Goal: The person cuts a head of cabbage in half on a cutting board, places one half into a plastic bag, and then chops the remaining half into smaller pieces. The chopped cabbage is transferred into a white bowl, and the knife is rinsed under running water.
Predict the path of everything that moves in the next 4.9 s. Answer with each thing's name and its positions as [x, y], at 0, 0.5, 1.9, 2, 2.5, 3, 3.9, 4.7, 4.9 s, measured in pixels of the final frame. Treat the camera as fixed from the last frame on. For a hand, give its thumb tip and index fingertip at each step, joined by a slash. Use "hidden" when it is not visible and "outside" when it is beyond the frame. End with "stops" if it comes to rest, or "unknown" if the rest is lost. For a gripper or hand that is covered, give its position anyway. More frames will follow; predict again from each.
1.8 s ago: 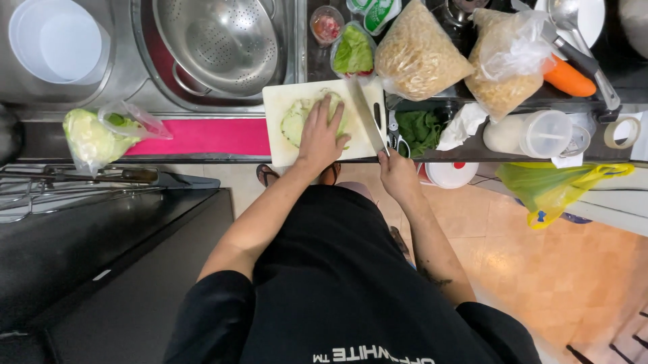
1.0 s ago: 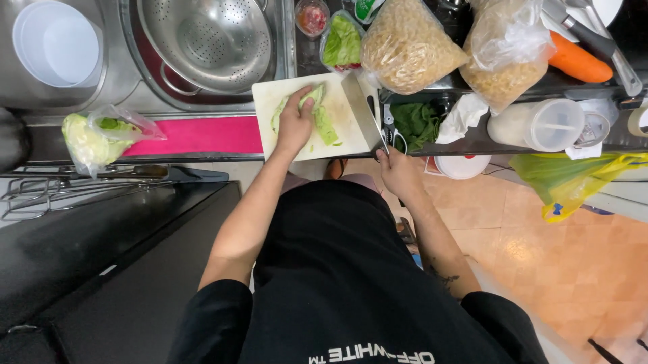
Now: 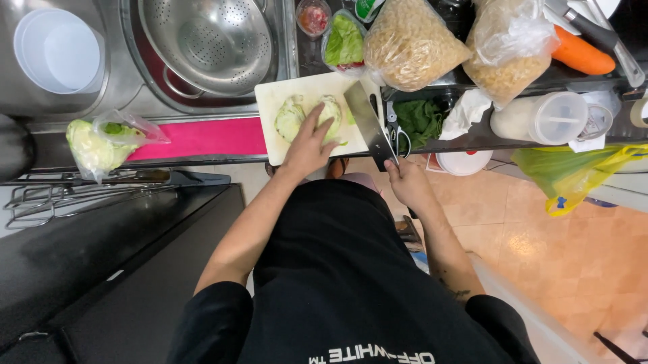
steel cleaver: [373, 129] [367, 135] [372, 139] [372, 139] [375, 134] [372, 139] [369, 149] [365, 147] [360, 147]
cabbage wedge: [328, 115] [334, 118] [341, 126] [340, 126] [318, 116] [310, 121] [333, 116] stops
loose outer cabbage leaves: [335, 124] [335, 124] [335, 124] [335, 124] [335, 124] [342, 109] [358, 106] stops
left hand: [335, 138]/[333, 118] [337, 131]/[330, 96] [334, 142]/[337, 129] [332, 140]/[336, 124] [327, 124]/[318, 108] [324, 136]/[307, 113] [331, 126]/[336, 127] stops
right hand: [389, 163]/[391, 174] [386, 167]/[388, 174] [392, 171]/[392, 174] [392, 171]/[392, 174] [396, 171]/[394, 173] [392, 172]/[393, 173] [388, 185]/[387, 187] [380, 183]/[379, 186] [374, 183]/[374, 184]

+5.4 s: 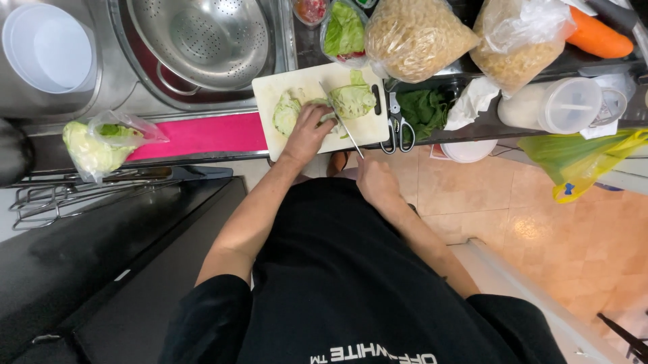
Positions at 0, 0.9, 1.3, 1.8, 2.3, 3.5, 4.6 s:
steel cleaver: [346, 128] [407, 142] [415, 144] [411, 148] [417, 149] [394, 142] [354, 111]
cabbage wedge: [326, 115] [333, 121] [333, 121] [333, 121] [333, 121] [336, 101] [338, 116]
loose outer cabbage leaves: [353, 98] [371, 90] [354, 61] [354, 22] [347, 32] stops
left hand: [337, 126]/[335, 122] [359, 111]/[368, 97] [348, 80]/[354, 69] [363, 57]/[365, 30] [374, 109]/[379, 100] [326, 93]/[331, 86] [350, 131]/[343, 112]
right hand: [360, 157]/[365, 165] [421, 182]/[419, 184] [429, 182]/[428, 187] [427, 184]/[429, 197] [433, 184]/[432, 186] [414, 176]/[415, 179] [369, 145]/[373, 142]

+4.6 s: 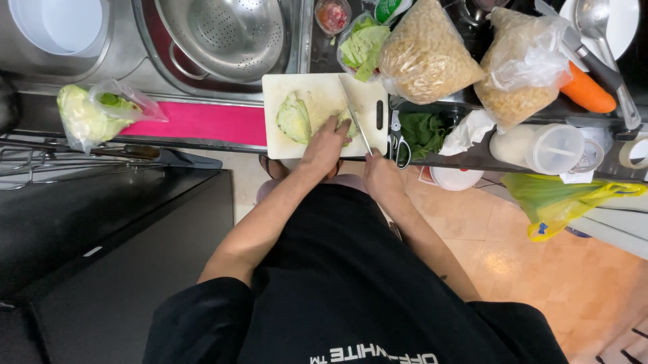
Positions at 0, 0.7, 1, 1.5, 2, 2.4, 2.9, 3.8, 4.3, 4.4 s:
steel cleaver: [358, 123] [353, 122] [347, 108] [348, 127] [353, 120] [341, 131] [341, 126] [340, 108] [335, 114] [336, 113]
cabbage wedge: [346, 125] [342, 121] [340, 125] [343, 117] [338, 119] [341, 111] [340, 111] [343, 111] stops
left hand: [352, 142]/[349, 123] [351, 140]/[348, 120] [350, 141]/[346, 120] [350, 136]/[342, 121] [342, 135]/[341, 122] [344, 133]/[339, 121] [343, 132]/[340, 122] [339, 131]/[339, 129] stops
right hand: [368, 159]/[372, 157] [362, 156]/[367, 155] [358, 142]/[362, 140] [360, 156]/[364, 155] [363, 156]/[368, 154] [360, 164]/[361, 154] [359, 162]/[361, 150] [352, 142]/[358, 141] [349, 148]/[354, 146] [350, 145]/[354, 145]

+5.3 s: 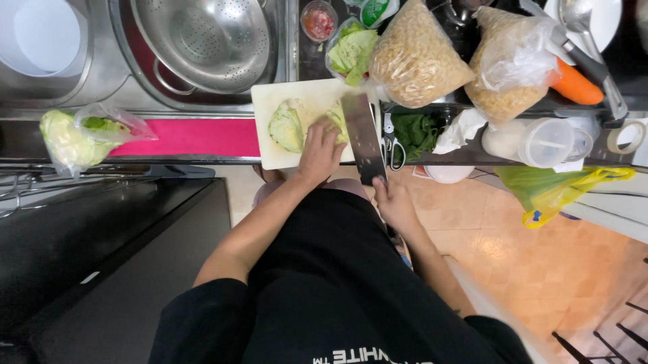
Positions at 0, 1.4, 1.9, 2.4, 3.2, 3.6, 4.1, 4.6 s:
steel cleaver: [364, 142] [320, 157] [146, 98] [309, 147] [369, 125] [353, 121] [308, 117] [204, 46]
white plastic bowl: [36, 34] [36, 34] [36, 34] [36, 34] [36, 34] [36, 34] [26, 20] outside
cabbage wedge: [337, 123] [359, 118] [166, 45] [339, 112] [333, 117] [322, 114] stops
left hand: [347, 141]/[341, 131] [352, 134]/[348, 114] [124, 40]/[111, 28] [328, 114]/[319, 102] [318, 97]/[320, 90] outside [55, 69]/[56, 66] outside
right hand: [374, 175]/[377, 187] [311, 176]/[307, 195] [157, 114]/[161, 133] [303, 164]/[301, 178] [375, 163]/[379, 166] [351, 166]/[358, 159] [298, 157]/[302, 160] [206, 88]/[208, 99]

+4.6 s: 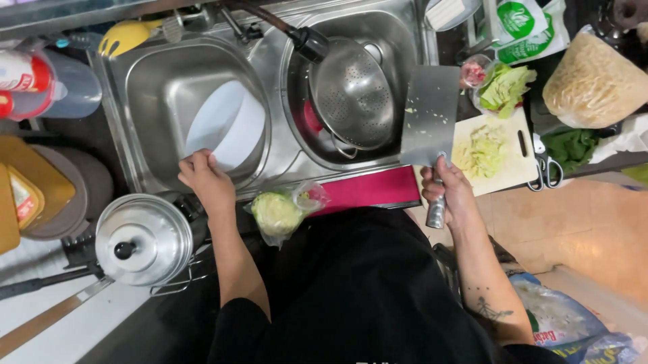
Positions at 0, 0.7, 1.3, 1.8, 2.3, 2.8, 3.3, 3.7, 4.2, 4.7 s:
steel cleaver: [430, 126] [412, 110] [439, 94] [435, 86] [441, 76] [454, 114] [477, 130] [494, 140] [504, 149] [506, 147]
white plastic bowl: [226, 126] [343, 106] [371, 83] [364, 76] [365, 72] [330, 74] [370, 101] [403, 106] [382, 88] [364, 68]
black faucet handle: [241, 32] [241, 32] [251, 30] [260, 36] [249, 38] stops
left hand: [208, 158]/[212, 160] [319, 160]/[327, 154] [277, 53]/[266, 26] [285, 57]/[274, 42] [327, 77]/[311, 76] [296, 76]/[286, 75] [343, 96]/[329, 81] [382, 121]/[411, 97] [347, 72]/[333, 73] [319, 71]/[316, 73]
right hand: [437, 159]/[435, 168] [382, 137]/[395, 128] [390, 125]/[409, 113] [387, 113]/[405, 107] [386, 113]/[405, 104] [416, 141]/[429, 136] [442, 158]/[450, 152] [459, 168]/[464, 161] [470, 177]/[474, 169] [471, 176]/[475, 170]

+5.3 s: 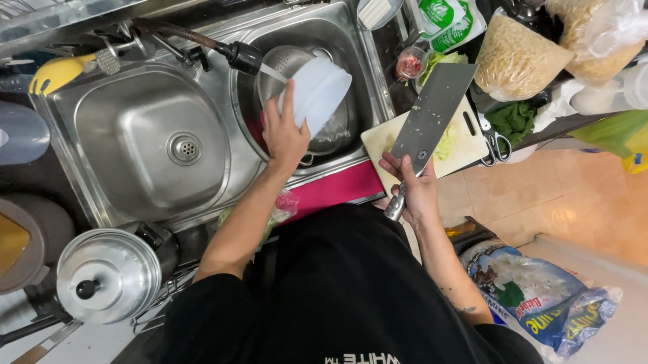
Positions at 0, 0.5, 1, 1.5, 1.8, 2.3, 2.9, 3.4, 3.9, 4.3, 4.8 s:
steel cleaver: [430, 123] [432, 125] [428, 126] [431, 127] [445, 137] [486, 182] [485, 164] [479, 161] [477, 164] [419, 156] [257, 149]
white plastic bowl: [316, 96] [320, 110] [205, 137] [231, 147] [236, 149] stops
cabbage wedge: [443, 146] [443, 146] [443, 146] [443, 146] [443, 146] [443, 146] [443, 146] [456, 131] [471, 142] [409, 131] [225, 132]
left hand: [299, 112]/[289, 82] [302, 144]/[311, 128] [179, 168]/[156, 154] [197, 149]/[181, 154] [211, 83]/[208, 85] [197, 56]/[193, 51] [448, 145]/[447, 120] [480, 130]/[465, 110] [485, 133]/[477, 113] [406, 131]/[398, 107] [245, 129]/[221, 116]
right hand: [405, 155]/[411, 148] [407, 158]/[412, 150] [404, 159]/[408, 152] [410, 159]/[412, 152] [430, 170]/[429, 166] [471, 212]/[473, 221] [481, 194]/[480, 198] [478, 189]/[478, 191] [476, 186]/[476, 192] [428, 182]/[430, 186] [270, 181]/[266, 180]

